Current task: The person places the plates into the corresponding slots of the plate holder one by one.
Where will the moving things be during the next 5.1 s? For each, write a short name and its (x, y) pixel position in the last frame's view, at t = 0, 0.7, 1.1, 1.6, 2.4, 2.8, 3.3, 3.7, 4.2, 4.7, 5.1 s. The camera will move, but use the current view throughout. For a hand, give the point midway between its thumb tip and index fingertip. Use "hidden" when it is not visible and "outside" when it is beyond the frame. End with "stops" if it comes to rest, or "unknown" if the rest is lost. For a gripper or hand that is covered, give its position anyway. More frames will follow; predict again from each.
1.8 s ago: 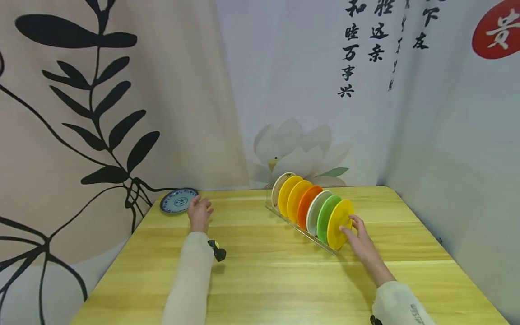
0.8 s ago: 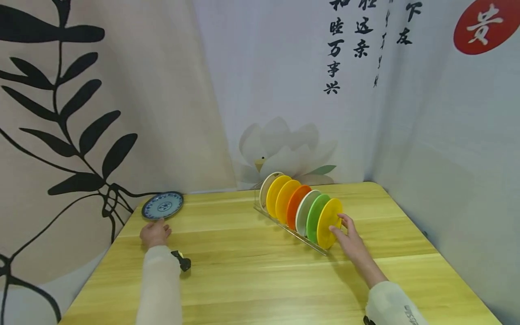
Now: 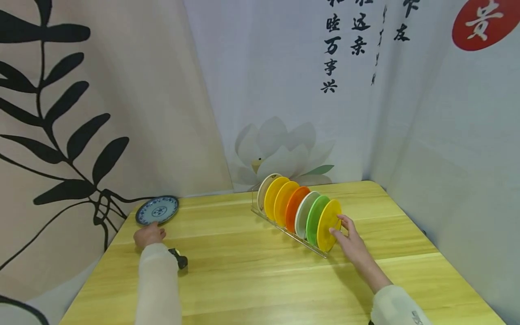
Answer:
blue and white patterned plate: (158, 210) (157, 210) (157, 211) (163, 217) (169, 213) (180, 204) (195, 197) (202, 191) (217, 185) (231, 180) (241, 177)
left hand: (150, 224) (148, 226) (148, 228) (144, 232) (150, 224) (160, 215) (174, 207) (183, 201) (198, 195) (212, 190) (222, 186)

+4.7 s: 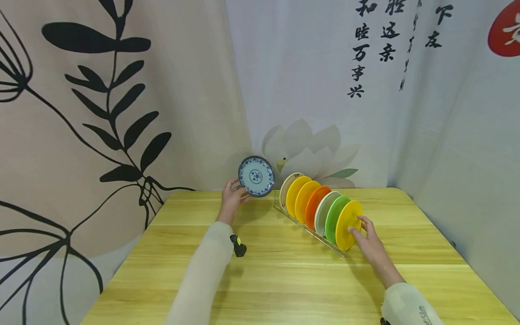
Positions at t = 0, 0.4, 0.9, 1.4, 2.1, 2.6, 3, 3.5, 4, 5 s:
blue and white patterned plate: (257, 176) (266, 173) (273, 175) (280, 182) (279, 182) (279, 182) (279, 182) (279, 182) (279, 177) (284, 171)
left hand: (239, 184) (248, 181) (256, 182) (261, 184) (260, 185) (263, 189) (273, 193) (281, 197) (281, 199) (274, 201)

